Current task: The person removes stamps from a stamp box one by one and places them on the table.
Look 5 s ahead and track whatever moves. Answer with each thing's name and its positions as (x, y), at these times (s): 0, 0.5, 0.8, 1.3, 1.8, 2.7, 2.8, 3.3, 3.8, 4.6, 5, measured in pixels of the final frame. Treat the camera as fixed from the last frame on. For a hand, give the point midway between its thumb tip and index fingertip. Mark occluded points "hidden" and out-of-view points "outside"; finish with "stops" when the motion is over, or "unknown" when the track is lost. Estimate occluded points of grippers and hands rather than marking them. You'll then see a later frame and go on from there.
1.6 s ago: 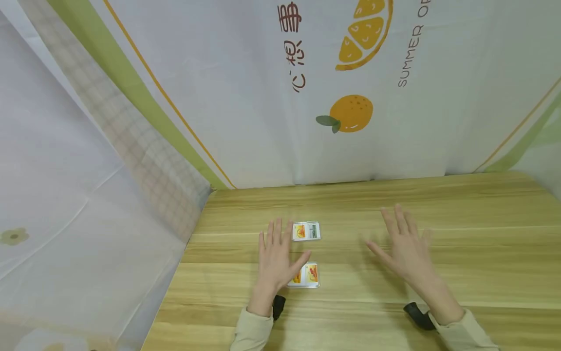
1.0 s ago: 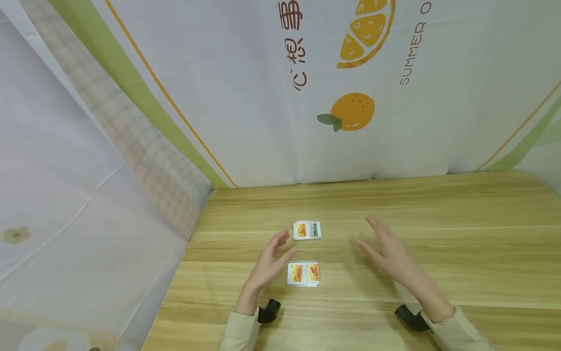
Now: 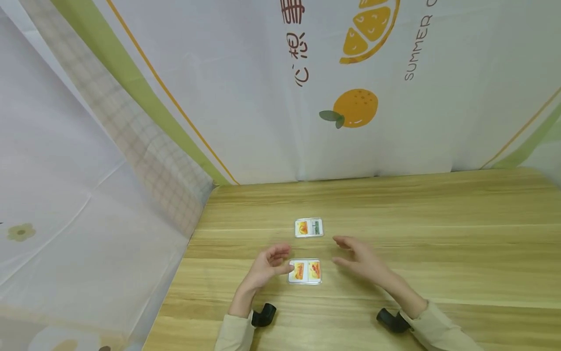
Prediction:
left hand: (287, 258) (288, 264) (288, 266) (288, 272) stops
right hand: (330, 250) (320, 260) (316, 264) (311, 268) (309, 269) stops

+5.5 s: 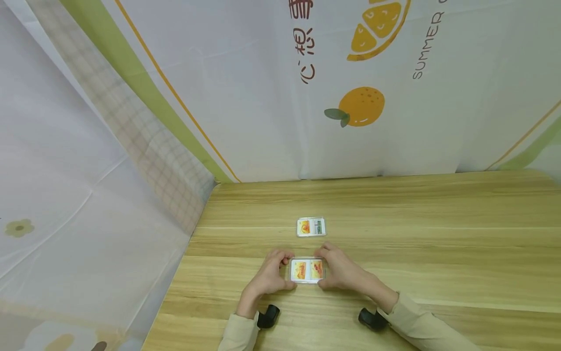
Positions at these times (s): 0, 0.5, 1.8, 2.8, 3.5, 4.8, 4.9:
clear plastic box lid: (308, 270) (309, 269) (323, 267) (335, 267) (345, 267) (367, 268) (369, 268)
right hand: (312, 271) (315, 270) (329, 269) (342, 269) (353, 268) (375, 270) (377, 270)

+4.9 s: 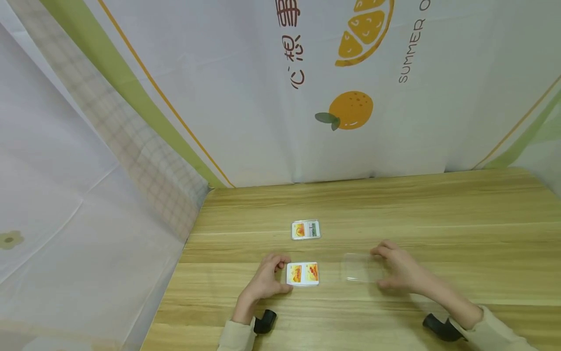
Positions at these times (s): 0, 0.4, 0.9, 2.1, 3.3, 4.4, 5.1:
clear plastic box lid: (363, 268) (366, 267) (372, 266) (392, 272) stops
right hand: (370, 269) (374, 269) (381, 268) (400, 273) (401, 275) (387, 262) (367, 258)

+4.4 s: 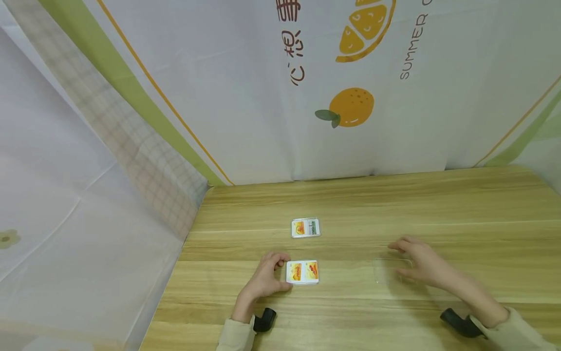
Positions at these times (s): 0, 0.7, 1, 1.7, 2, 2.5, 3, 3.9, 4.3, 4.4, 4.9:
right hand: (388, 260) (368, 256) (363, 255) (353, 255) (348, 256) (338, 258) (330, 261) (318, 261) (312, 263) (311, 264) (307, 267)

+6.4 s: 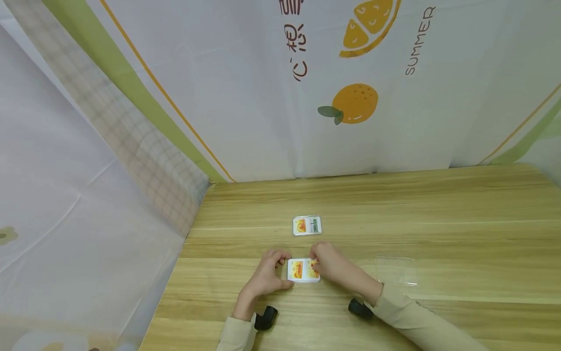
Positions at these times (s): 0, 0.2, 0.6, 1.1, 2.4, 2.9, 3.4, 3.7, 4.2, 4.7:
yellow stamp with diagonal red design: (314, 269) (314, 269) (313, 269) (313, 269) (314, 268) (316, 265) (321, 264) (326, 263) (333, 264) (340, 262)
right hand: (310, 266) (310, 266) (311, 266) (313, 266) (311, 262) (313, 259) (319, 256) (324, 256) (331, 255) (337, 255)

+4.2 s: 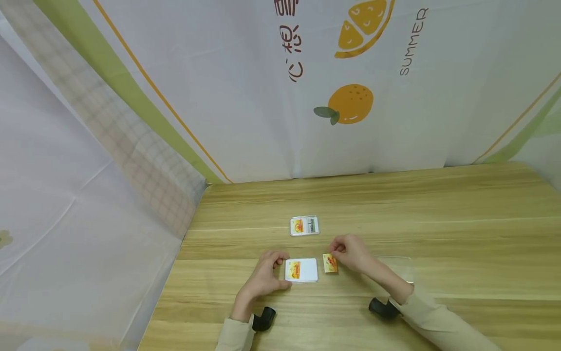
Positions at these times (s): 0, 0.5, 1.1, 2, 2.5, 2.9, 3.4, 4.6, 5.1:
yellow stamp with diagonal red design: (330, 263) (337, 262) (344, 262) (355, 264) (357, 267) (357, 267) (358, 269) (358, 270) hidden
right hand: (328, 255) (335, 255) (342, 255) (353, 257) (356, 259) (357, 261) (359, 260) (339, 257) (330, 256)

